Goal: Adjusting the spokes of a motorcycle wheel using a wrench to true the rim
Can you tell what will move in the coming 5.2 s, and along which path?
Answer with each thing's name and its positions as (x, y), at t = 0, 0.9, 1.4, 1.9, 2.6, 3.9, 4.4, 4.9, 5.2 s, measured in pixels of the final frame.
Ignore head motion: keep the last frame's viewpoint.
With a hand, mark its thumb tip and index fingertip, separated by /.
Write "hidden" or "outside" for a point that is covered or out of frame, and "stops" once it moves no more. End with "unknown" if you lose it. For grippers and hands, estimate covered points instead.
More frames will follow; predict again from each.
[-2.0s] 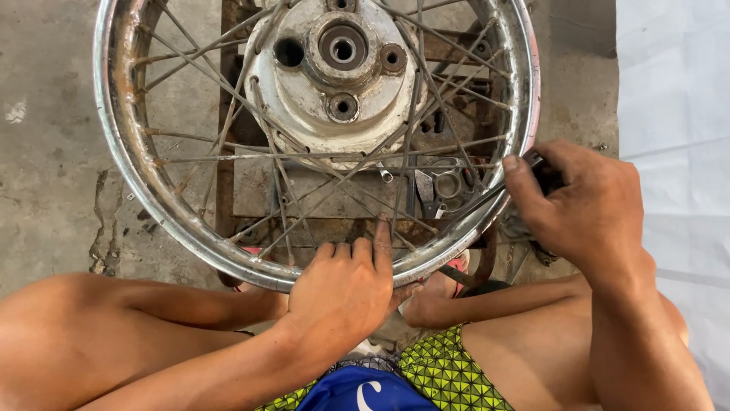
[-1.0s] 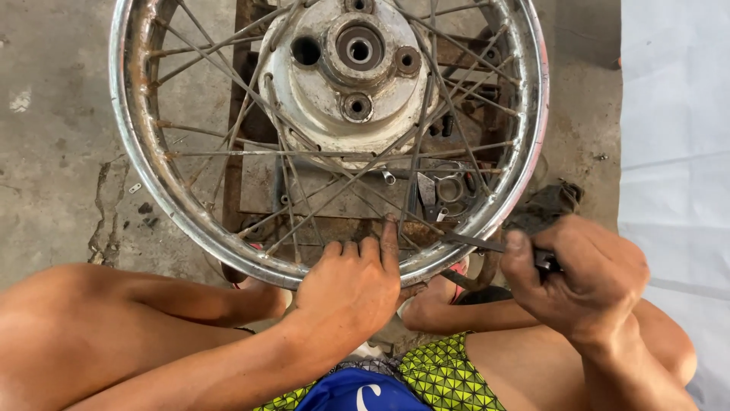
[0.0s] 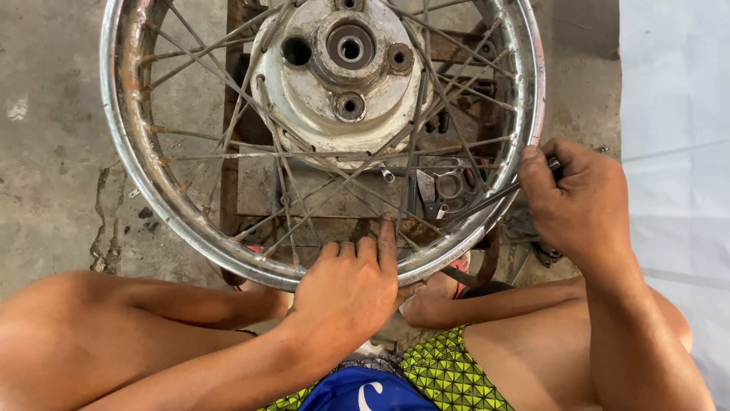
dark metal spoke wrench: (500, 195) (493, 191) (495, 222) (446, 267) (500, 197) (474, 280) (499, 195) (490, 188) (485, 228)
left hand: (396, 278)/(380, 212) (397, 276)/(380, 214) (382, 269)/(381, 212) (379, 270)/(382, 212) stops
right hand: (533, 157)/(527, 180) (502, 145)/(524, 126) (509, 210)/(519, 201) (438, 313)/(445, 299) (528, 171)/(522, 161) (479, 282)/(476, 276) (530, 167)/(516, 180) (511, 162)/(507, 179) (488, 231)/(493, 223)

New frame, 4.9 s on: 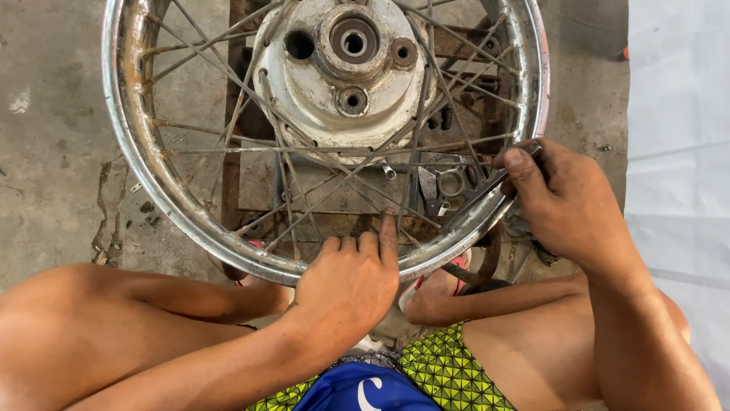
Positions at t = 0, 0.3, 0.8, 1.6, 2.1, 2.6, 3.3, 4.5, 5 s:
spoked motorcycle wheel: (342, 59) (343, 62) (345, 62) (345, 59) (347, 59) (344, 61) (344, 61) (361, 59) (357, 61)
dark metal spoke wrench: (493, 184) (488, 223) (517, 205) (497, 188) (444, 280) (510, 197) (492, 189) (540, 195) (538, 177)
left hand: (377, 262)/(383, 205) (377, 261)/(383, 205) (377, 263)/(385, 207) (377, 262)/(384, 207) (380, 264)/(386, 206) (377, 263)/(384, 207) (376, 263)/(385, 207) (452, 274)/(453, 210) (373, 295)/(387, 210)
right hand: (514, 158)/(510, 175) (491, 226)/(496, 218) (544, 190)/(545, 193) (511, 166)/(507, 184) (434, 303)/(443, 290) (529, 179)/(527, 186) (504, 167)/(504, 181) (567, 181)/(580, 183) (561, 156)/(542, 168)

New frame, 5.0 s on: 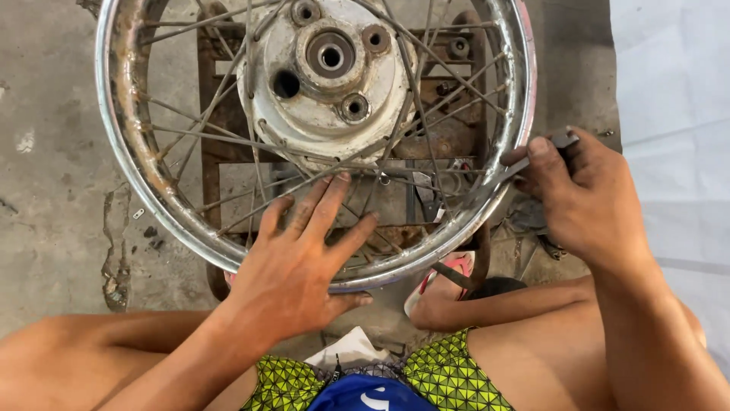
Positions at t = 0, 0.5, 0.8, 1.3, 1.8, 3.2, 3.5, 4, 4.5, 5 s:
dark metal spoke wrench: (516, 168) (517, 119) (539, 133) (508, 126) (512, 144) (516, 175) (514, 165) (508, 153) (513, 162) (452, 218)
left hand: (366, 300)/(370, 215) (416, 271)/(386, 201) (419, 276)/(386, 204) (419, 270)/(387, 202) (413, 269)/(387, 200) (410, 271)/(392, 199) (412, 274)/(394, 199) (419, 272)/(395, 202) (386, 255)/(390, 203) (386, 265)/(398, 202)
right hand: (534, 145)/(519, 158) (556, 92)/(541, 110) (559, 116)/(558, 111) (520, 92)/(529, 114) (527, 117)/(535, 127) (528, 181)/(531, 166) (521, 169)/(519, 155) (521, 128)/(520, 111) (603, 83)/(586, 134) (386, 286)/(429, 294)

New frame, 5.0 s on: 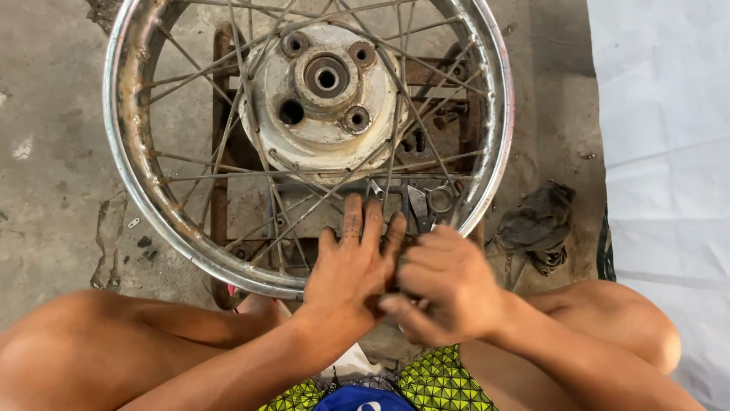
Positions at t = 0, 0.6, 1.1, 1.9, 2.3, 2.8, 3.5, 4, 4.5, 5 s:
spoked motorcycle wheel: (321, 92) (321, 95) (322, 94) (324, 95) (323, 97) (326, 99) (337, 91) (332, 93) (334, 90) (331, 81)
dark metal spoke wrench: (449, 231) (526, 176) (491, 152) (467, 140) (482, 145) (481, 156) (472, 178) (499, 170) (506, 189) (496, 190)
left hand: (383, 275)/(397, 214) (388, 278)/(393, 214) (391, 271)/(392, 213) (416, 286)/(395, 217) (408, 279)/(395, 214) (388, 257)/(395, 220) (394, 244)/(394, 207) (435, 291)/(399, 221) (440, 162)/(495, 91) (458, 68)/(470, 9)
right hand: (385, 294)/(426, 303) (585, 150)/(587, 149) (524, 69)/(529, 99) (473, 73)/(480, 65) (498, 73)/(482, 102) (521, 79)/(507, 119) (512, 146)/(515, 167) (557, 84)/(530, 128) (557, 117)/(532, 167) (556, 113)/(517, 163)

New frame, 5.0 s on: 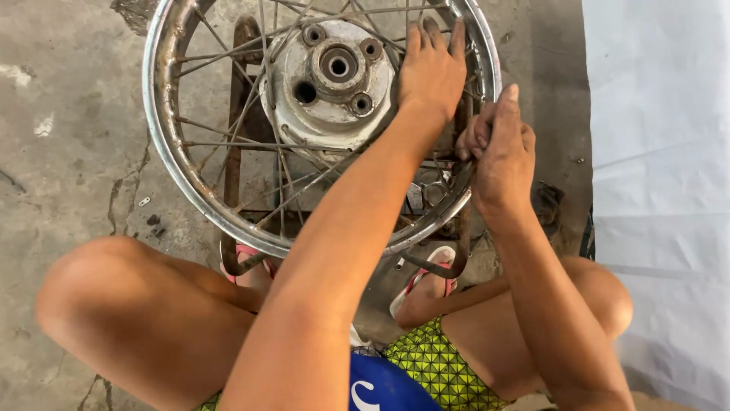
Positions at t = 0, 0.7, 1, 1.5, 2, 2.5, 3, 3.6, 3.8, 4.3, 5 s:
dark metal spoke wrench: (470, 163) (464, 184) (504, 141) (483, 139) (468, 137) (471, 141) (463, 147) (461, 140) (456, 150) (480, 209) (490, 136)
left hand: (446, 67)/(456, 15) (444, 70)/(449, 14) (448, 75)/(448, 19) (448, 74)/(449, 21) (448, 76)/(451, 19) (452, 76)/(450, 22) (450, 72)/(447, 25) (449, 65)/(444, 15) (441, 68)/(440, 11) (448, 62)/(432, 20) (447, 61)/(435, 27)
right hand: (518, 93)/(488, 139) (495, 170)/(482, 210) (577, 80)/(554, 106) (529, 63)/(509, 95) (501, 70)/(486, 82) (504, 66)/(486, 82) (474, 71)/(477, 70) (490, 59)/(469, 87) (492, 76)/(469, 103) (590, 214)/(533, 249) (572, 48)/(544, 99)

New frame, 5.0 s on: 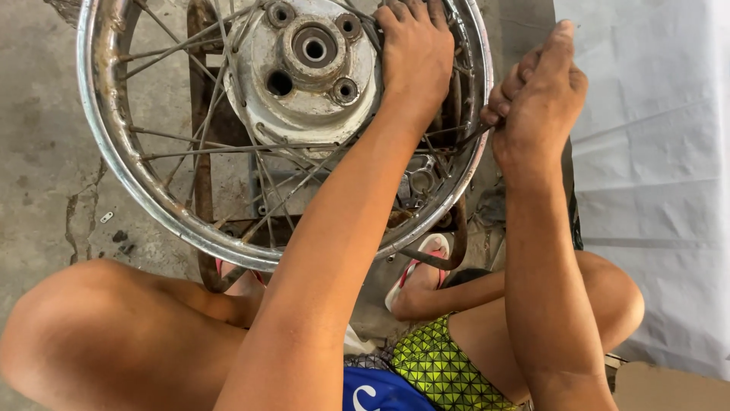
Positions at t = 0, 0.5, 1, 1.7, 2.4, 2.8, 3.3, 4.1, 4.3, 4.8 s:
dark metal spoke wrench: (485, 126) (464, 126) (460, 126) (457, 122) (468, 121) (454, 125) (449, 134) (450, 133) (447, 139) (441, 136)
left hand: (427, 43)/(415, 6) (433, 49)/outside (434, 55)/outside (425, 57)/outside (432, 44)/outside (428, 44)/outside (424, 51)/outside (436, 47)/(418, 45) (436, 41)/(417, 31) (433, 32)/(421, 31)
right hand: (571, 29)/(542, 84) (494, 40)/(475, 53) (471, 44)/(480, 61) (468, 50)/(477, 62) (493, 51)/(502, 83) (467, 51)/(470, 74) (462, 54)/(456, 70) (476, 73)/(459, 90) (479, 70)/(457, 89) (485, 57)/(467, 95)

